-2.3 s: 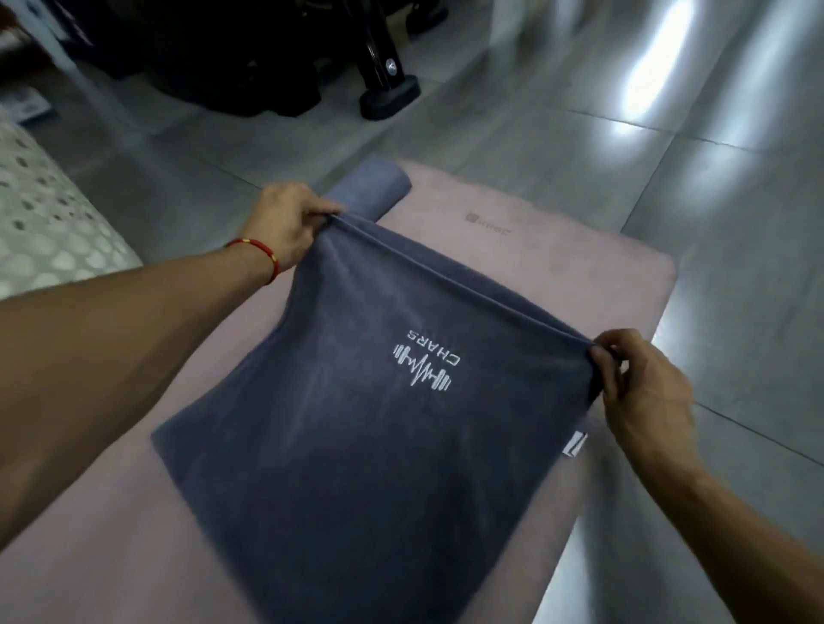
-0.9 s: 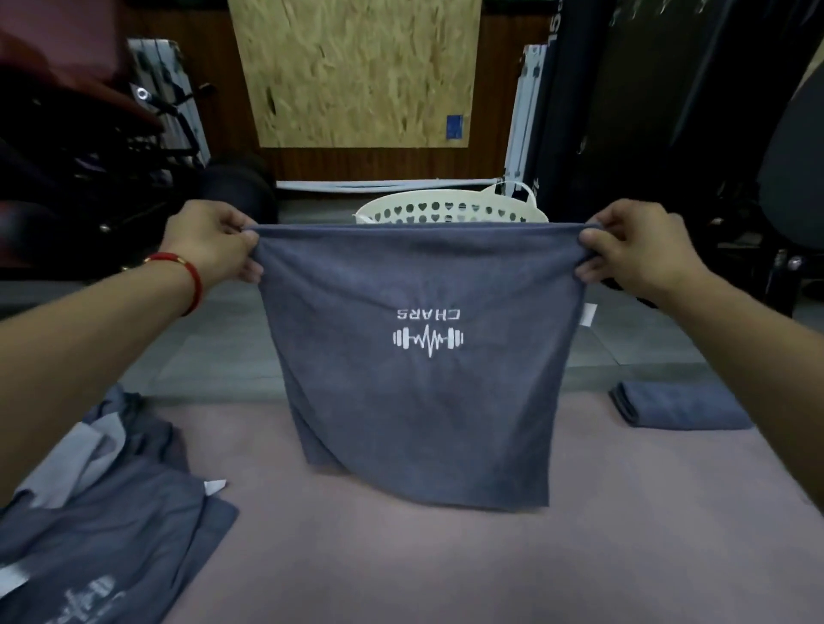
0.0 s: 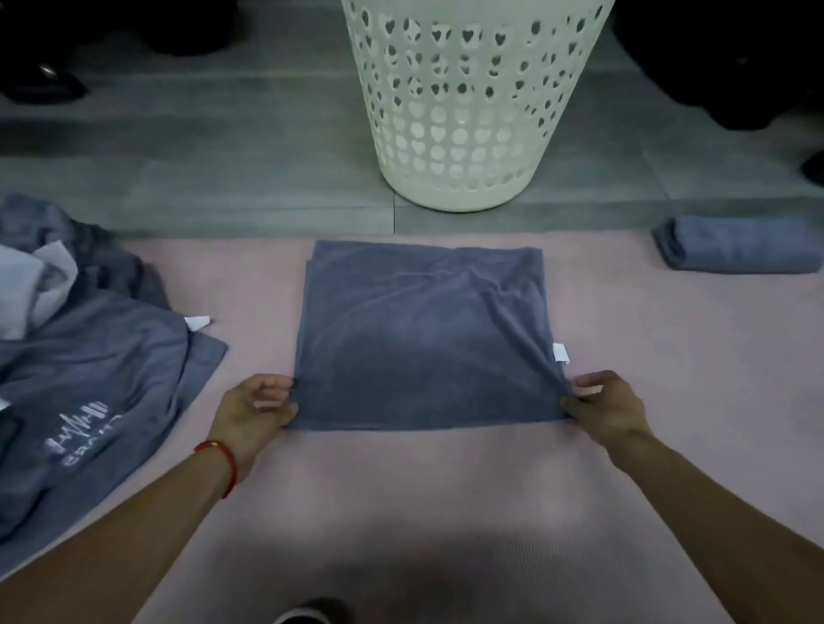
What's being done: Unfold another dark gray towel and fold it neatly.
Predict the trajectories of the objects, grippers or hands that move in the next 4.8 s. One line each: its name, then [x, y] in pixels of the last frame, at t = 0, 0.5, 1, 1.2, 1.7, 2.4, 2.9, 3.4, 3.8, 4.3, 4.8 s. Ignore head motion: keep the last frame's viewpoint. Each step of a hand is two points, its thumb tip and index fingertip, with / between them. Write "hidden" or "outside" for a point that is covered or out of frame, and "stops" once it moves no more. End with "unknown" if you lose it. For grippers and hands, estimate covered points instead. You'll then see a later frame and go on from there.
dark gray towel: [427, 337] [422, 418] [426, 421] [428, 427] [423, 428] [425, 414] [425, 415] [421, 402] stops
left hand: [296, 413]/[294, 393] [253, 562]/[252, 525] [315, 301]/[297, 308] [322, 275]/[302, 296] [302, 312]/[294, 318] [304, 272]/[303, 272] [302, 271]/[302, 274] [328, 341]/[321, 307] [349, 412]/[343, 381] [292, 513]/[294, 476] [281, 526]/[264, 501]
right hand: [561, 406]/[575, 392] [592, 552]/[606, 546] [545, 304]/[562, 310] [539, 283]/[538, 277] [534, 294]/[536, 309] [529, 275]/[529, 261] [529, 261]/[533, 260] [473, 346]/[480, 317] [552, 429]/[572, 397] [574, 491]/[584, 481] [565, 522]/[591, 515]

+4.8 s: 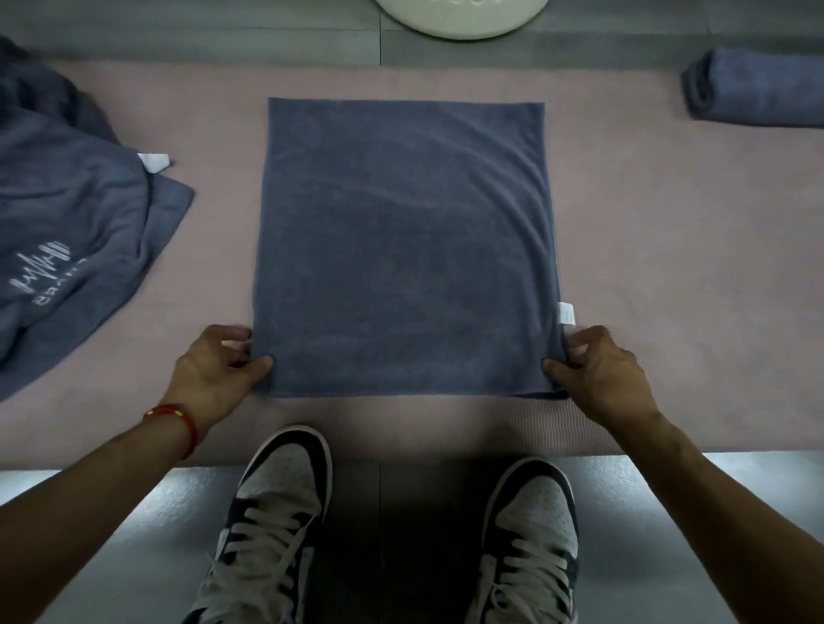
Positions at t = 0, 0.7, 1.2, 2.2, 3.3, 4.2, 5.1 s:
dark gray towel: [407, 251] [406, 261] [408, 243] [403, 239] [400, 229] [398, 229] [317, 224]
left hand: [270, 361]/[251, 340] [248, 385]/[252, 378] [230, 353]/[246, 328] [235, 198]/[248, 206] [337, 225]/[332, 184] [400, 273]/[415, 231] [272, 212]/[263, 192]
right hand: [542, 360]/[567, 355] [567, 382]/[571, 368] [583, 352]/[561, 308] [558, 172]/[553, 178] [505, 204]/[532, 172] [532, 194]/[532, 212] [329, 211]/[319, 198]

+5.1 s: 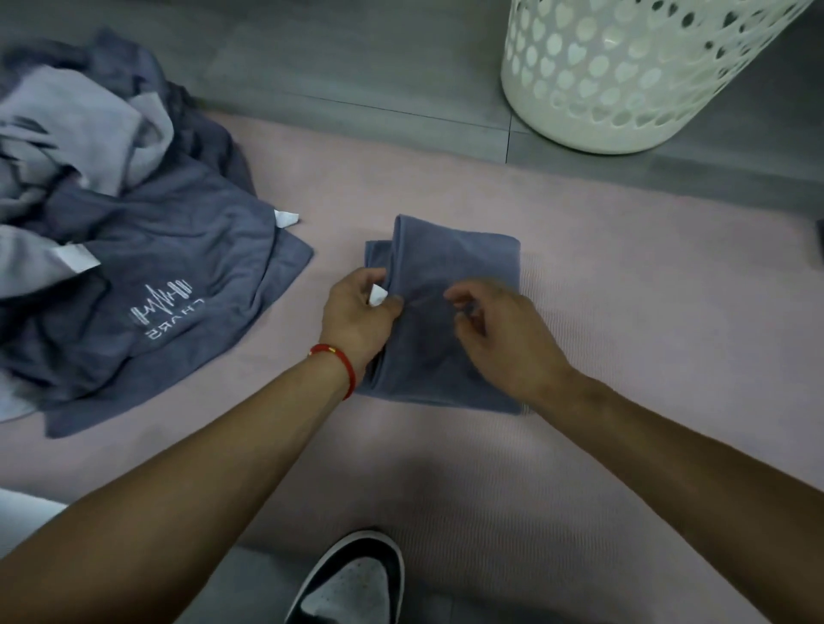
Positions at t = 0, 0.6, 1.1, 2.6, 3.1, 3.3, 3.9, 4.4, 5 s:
dark gray towel: [440, 319] [433, 320] [541, 385] [561, 373] [569, 431] [562, 405] [548, 396] [559, 404] [589, 395]
left hand: [395, 296]/[393, 277] [377, 306]/[356, 293] [523, 321]/[523, 300] [506, 449]/[537, 394] [491, 435]/[491, 420] [481, 379]/[468, 379] [491, 370]/[470, 361] [494, 378]/[478, 369] [527, 368]/[519, 351]
right hand: [459, 311]/[450, 295] [483, 305]/[507, 292] [573, 429]/[576, 441] [620, 452]/[582, 395] [654, 474]/[633, 457] [643, 400]/[650, 375] [565, 394]/[565, 356] [636, 403]/[654, 380] [670, 405]/[661, 401]

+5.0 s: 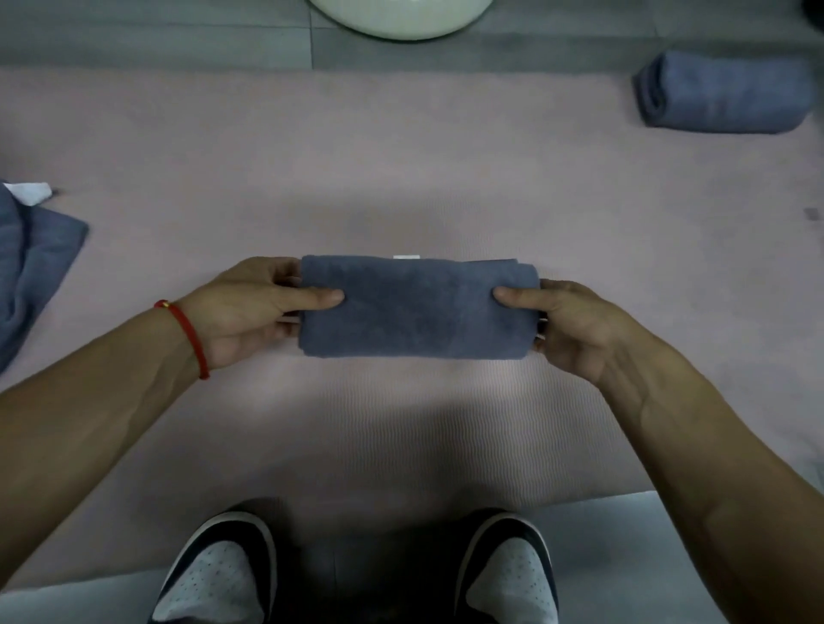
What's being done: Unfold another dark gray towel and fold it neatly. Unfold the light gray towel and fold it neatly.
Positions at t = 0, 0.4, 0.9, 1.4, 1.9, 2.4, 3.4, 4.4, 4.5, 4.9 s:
dark gray towel: [418, 306] [585, 139] [579, 65] [561, 51] [564, 45] [596, 53] hidden [502, 54] stops
light gray towel: hidden hidden hidden hidden hidden hidden outside [137, 274] [179, 268] [247, 272]
left hand: [339, 297]/[344, 281] [482, 138]/[477, 156] [508, 60]/[489, 79] [517, 56]/[512, 19] [524, 94]/[525, 62] [517, 98]/[546, 41] outside [96, 285]/[57, 203] [167, 284]/[152, 220] [252, 261]/[260, 243]
right hand: [495, 294]/[492, 292] [635, 131]/[621, 155] [635, 59]/[656, 51] [547, 67]/[565, 45] [544, 68]/[567, 35] [527, 157]/[555, 113] outside [322, 232]/[294, 224] [389, 244]/[363, 237] [282, 283]/[287, 209]

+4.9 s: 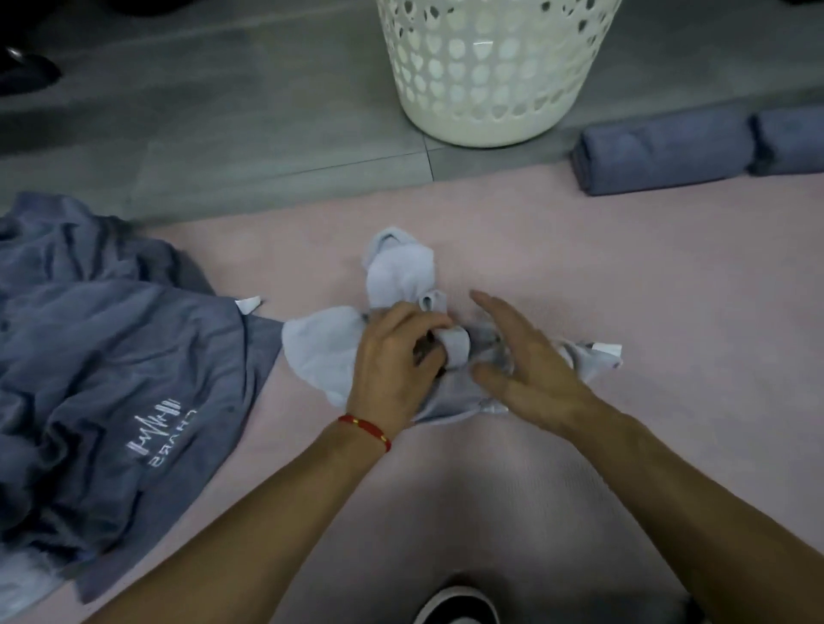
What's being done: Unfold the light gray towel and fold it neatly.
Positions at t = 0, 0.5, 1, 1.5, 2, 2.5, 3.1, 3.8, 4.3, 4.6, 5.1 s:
light gray towel: [444, 354] [435, 382] [441, 273] [483, 318] [512, 343] [560, 333] [556, 378] [615, 427] [606, 412] [642, 346] [688, 255]
left hand: [437, 343]/[445, 328] [407, 358]/[390, 307] [358, 66]/[354, 73] [426, 280]/[423, 240] [465, 312]/[453, 296] [617, 410]/[586, 400] [525, 364]/[526, 353] [636, 265]/[608, 268] [644, 294]/[637, 289] [604, 173]/[609, 175] outside
right hand: [471, 360]/[467, 298] [441, 357]/[438, 303] [541, 116]/[564, 95] [622, 156]/[590, 158] [704, 284]/[681, 279] [601, 375]/[583, 378] [580, 397]/[563, 391] outside outside outside outside

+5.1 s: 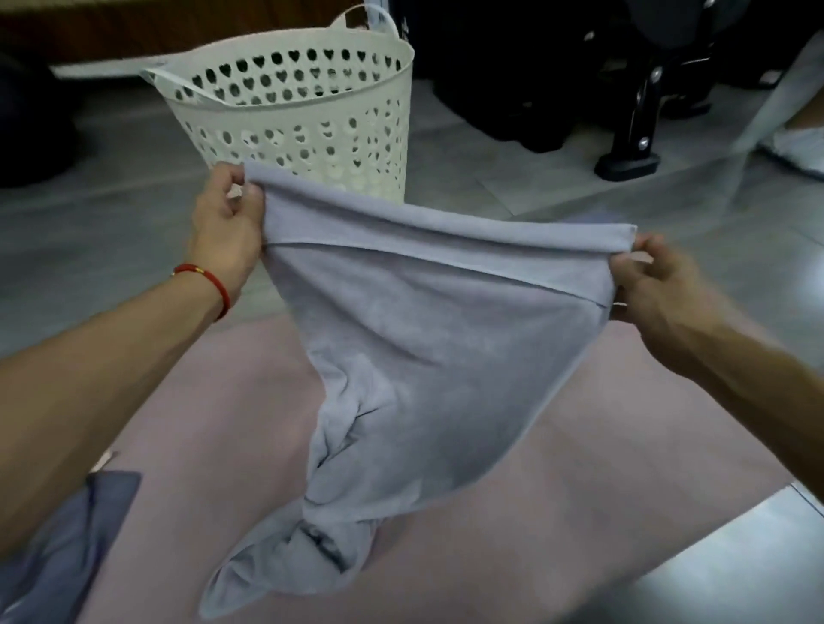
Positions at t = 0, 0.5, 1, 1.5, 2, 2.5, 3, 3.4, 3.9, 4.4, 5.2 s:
light gray towel: [418, 360] [463, 403] [536, 402] [531, 405] [526, 394] [479, 389] [494, 413] [443, 483] [414, 521] [376, 508] [320, 498]
left hand: [258, 181]/[264, 187] [446, 240]/[441, 245] [565, 253]/[552, 256] [546, 330]/[553, 308] [355, 529]/[348, 468] [262, 536]/[276, 508] [339, 471]/[364, 450] outside [225, 612]/[201, 596] outside outside
right hand: [618, 258]/[607, 255] [683, 419]/[673, 439] [749, 435]/[741, 449] [631, 406]/[643, 386] [429, 462]/[394, 433] [403, 416]/[388, 410] [439, 499]/[431, 495] [339, 467]/[342, 463] [269, 566]/[277, 549] [226, 462]/[234, 467] [106, 397]/[122, 396]

